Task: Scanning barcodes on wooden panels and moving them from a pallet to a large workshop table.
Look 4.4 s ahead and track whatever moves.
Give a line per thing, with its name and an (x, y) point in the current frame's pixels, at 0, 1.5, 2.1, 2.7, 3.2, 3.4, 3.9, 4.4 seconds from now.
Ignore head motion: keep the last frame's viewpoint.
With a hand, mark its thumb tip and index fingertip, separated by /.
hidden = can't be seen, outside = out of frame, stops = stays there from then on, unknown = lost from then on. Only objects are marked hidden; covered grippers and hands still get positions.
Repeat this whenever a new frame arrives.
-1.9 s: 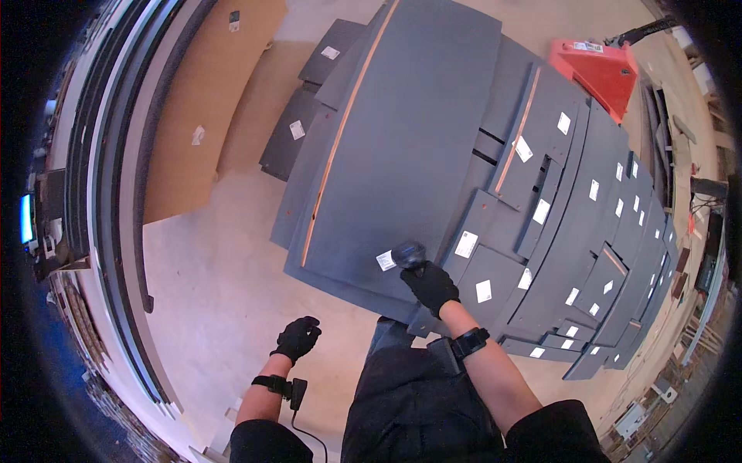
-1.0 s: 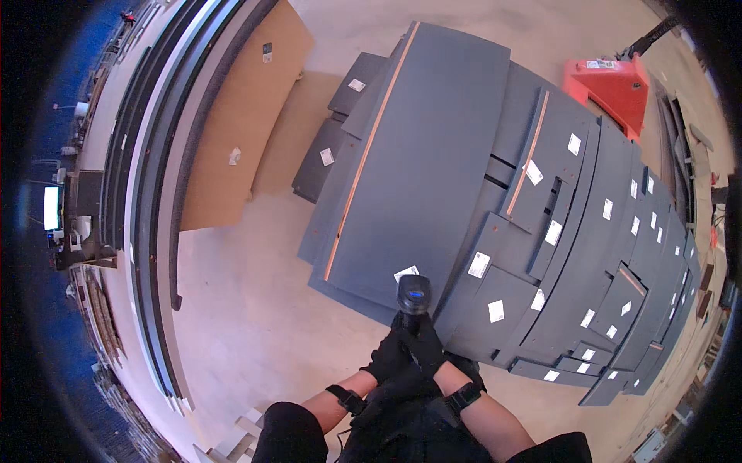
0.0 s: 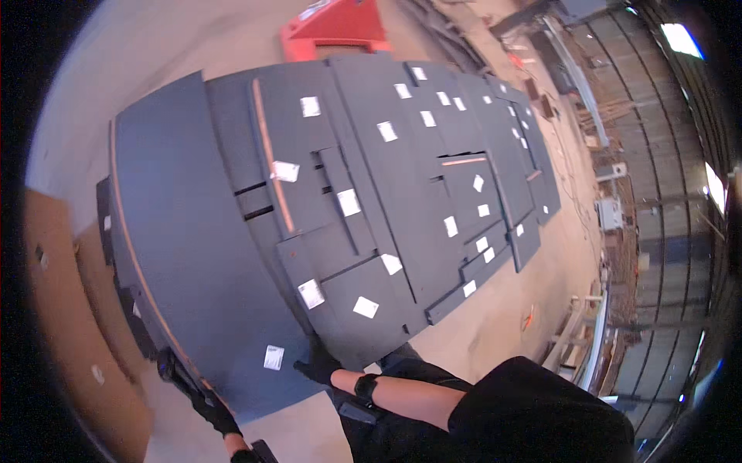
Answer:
wide gray panel with orange groove: (191, 249) (211, 262) (251, 344) hidden outside outside outside outside
left hand: (207, 386)/(197, 385) (224, 411)/(230, 418) outside outside outside/(537, 461) outside/(538, 459) outside outside
right hand: (296, 364)/(311, 331) (310, 294)/(302, 301) (303, 427)/(296, 431) outside outside outside outside outside

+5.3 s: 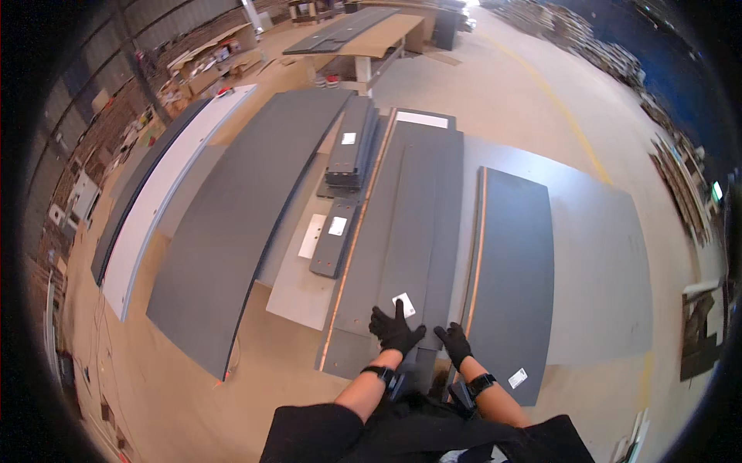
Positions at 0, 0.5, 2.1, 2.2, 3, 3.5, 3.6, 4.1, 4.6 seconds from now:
wide gray panel with orange groove: (512, 278) (512, 278) (493, 280) (491, 280) (414, 234) (413, 224) (416, 225) (418, 226) (413, 219)
long narrow gray plank: (409, 231) (497, 264) (582, 312) stops
left hand: (422, 328)/(397, 301) (465, 359)/(456, 340) (432, 349)/(423, 361) (429, 349)/(420, 360) (352, 345)/(345, 311) (346, 334)/(346, 299) (351, 332)/(349, 296) (349, 312)/(341, 308) (340, 306)/(327, 302)
right hand: (436, 329)/(449, 325) (520, 346)/(511, 357) (530, 353)/(527, 355) (525, 355)/(524, 356) (434, 357)/(458, 341) (433, 355)/(451, 342) (435, 352)/(452, 341) (451, 290)/(454, 292) (443, 283)/(445, 286)

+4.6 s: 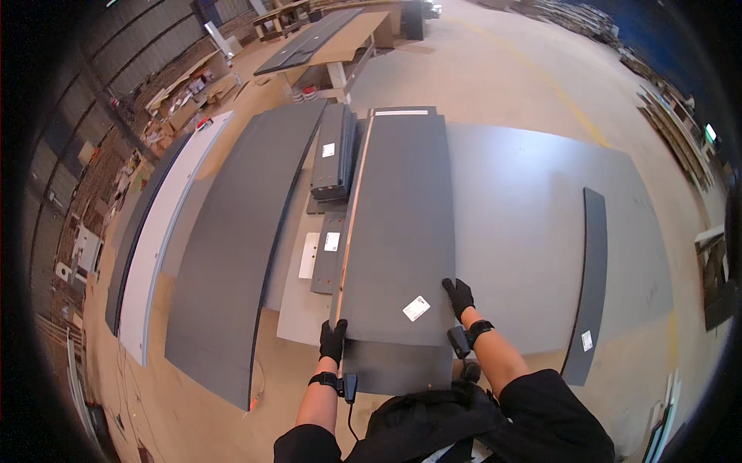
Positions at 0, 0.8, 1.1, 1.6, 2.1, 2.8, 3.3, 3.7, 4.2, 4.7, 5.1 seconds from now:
long narrow gray plank: (592, 284) (585, 283) (574, 269) (517, 256) (503, 237) stops
left hand: (344, 322)/(331, 320) (334, 348)/(320, 344) (336, 363)/(321, 357) (327, 365)/(315, 359) (366, 322)/(362, 308) outside outside outside outside outside outside
right hand: (444, 281)/(447, 282) (573, 365)/(569, 373) (569, 348)/(556, 360) (537, 342)/(531, 349) (537, 360)/(539, 361) outside outside outside outside outside outside

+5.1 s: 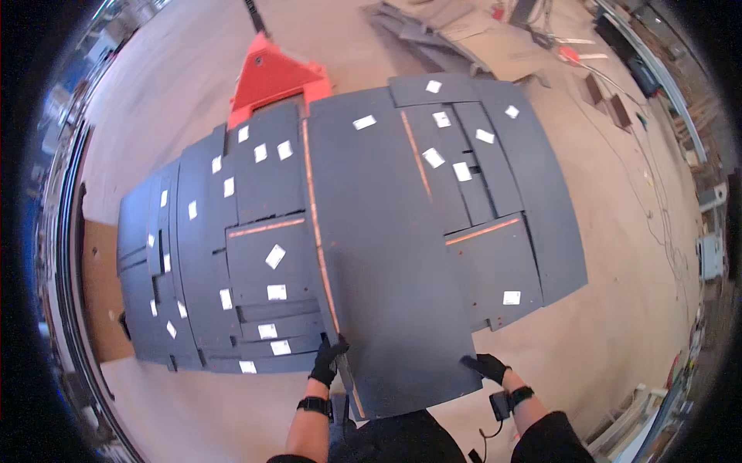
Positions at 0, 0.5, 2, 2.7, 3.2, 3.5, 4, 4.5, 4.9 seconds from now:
wide gray panel with orange groove: (388, 249) (398, 267) hidden hidden hidden hidden hidden hidden hidden
short thin gray wooden strip: (328, 324) (334, 341) hidden hidden hidden hidden hidden hidden hidden
right hand: (465, 360)/(467, 363) (462, 279)/(475, 282) unknown

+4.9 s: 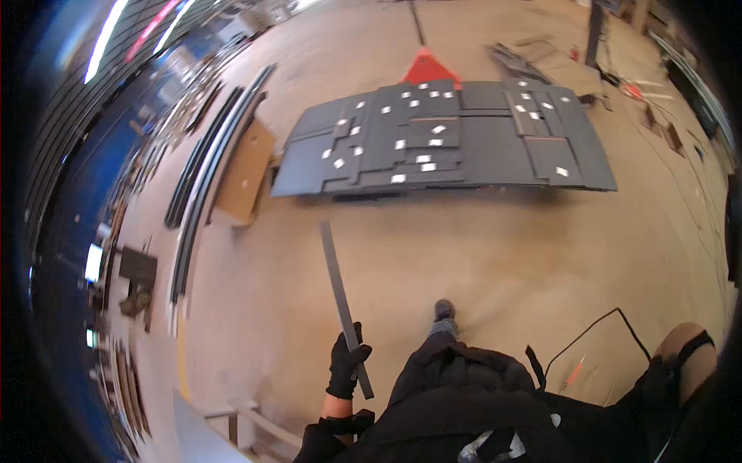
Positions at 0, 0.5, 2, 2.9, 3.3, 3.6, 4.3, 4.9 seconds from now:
short thin gray wooden strip: (344, 309) (510, 166) (578, 164) (588, 119) (558, 141) (472, 271) outside outside
gray panel with drilled holes: (584, 139) (584, 139) (571, 156) (581, 117) (515, 112) (393, 207) outside outside
left hand: (367, 348)/(357, 327) (501, 200)/(494, 185) (590, 174)/(574, 173) (611, 133)/(597, 140) (595, 151)/(579, 167) (532, 250)/(511, 274) outside outside
right hand: (514, 356)/(512, 338) (544, 181)/(549, 171) (608, 183)/(610, 194) (608, 155)/(612, 162) (597, 157)/(600, 157) (515, 181)/(514, 190) (337, 438)/(331, 439) outside

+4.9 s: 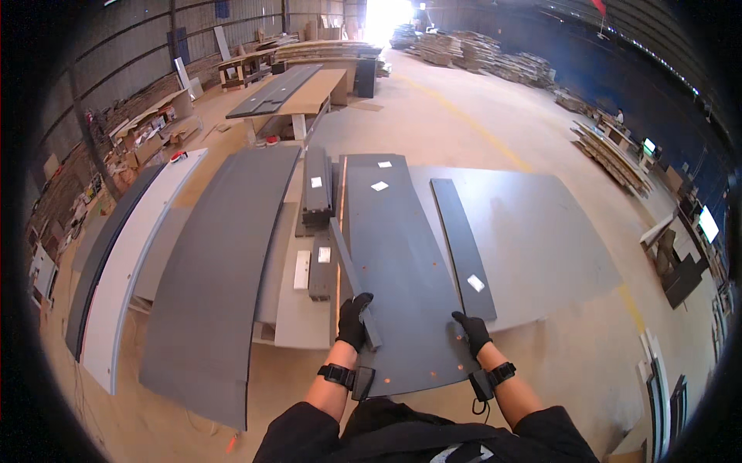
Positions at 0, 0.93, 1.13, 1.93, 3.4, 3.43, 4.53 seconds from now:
short thin gray wooden strip: (354, 281) (321, 172) (318, 175) hidden hidden hidden hidden
gray panel with drilled holes: (400, 278) (385, 250) (385, 250) (385, 250) hidden hidden hidden
left hand: (368, 298)/(371, 299) (324, 186)/(308, 181) (325, 186)/(309, 179) (351, 224)/(348, 214) unknown
right hand: (459, 318)/(457, 324) (514, 372)/(516, 370) (519, 398)/(521, 396) (486, 437)/(486, 441) unknown

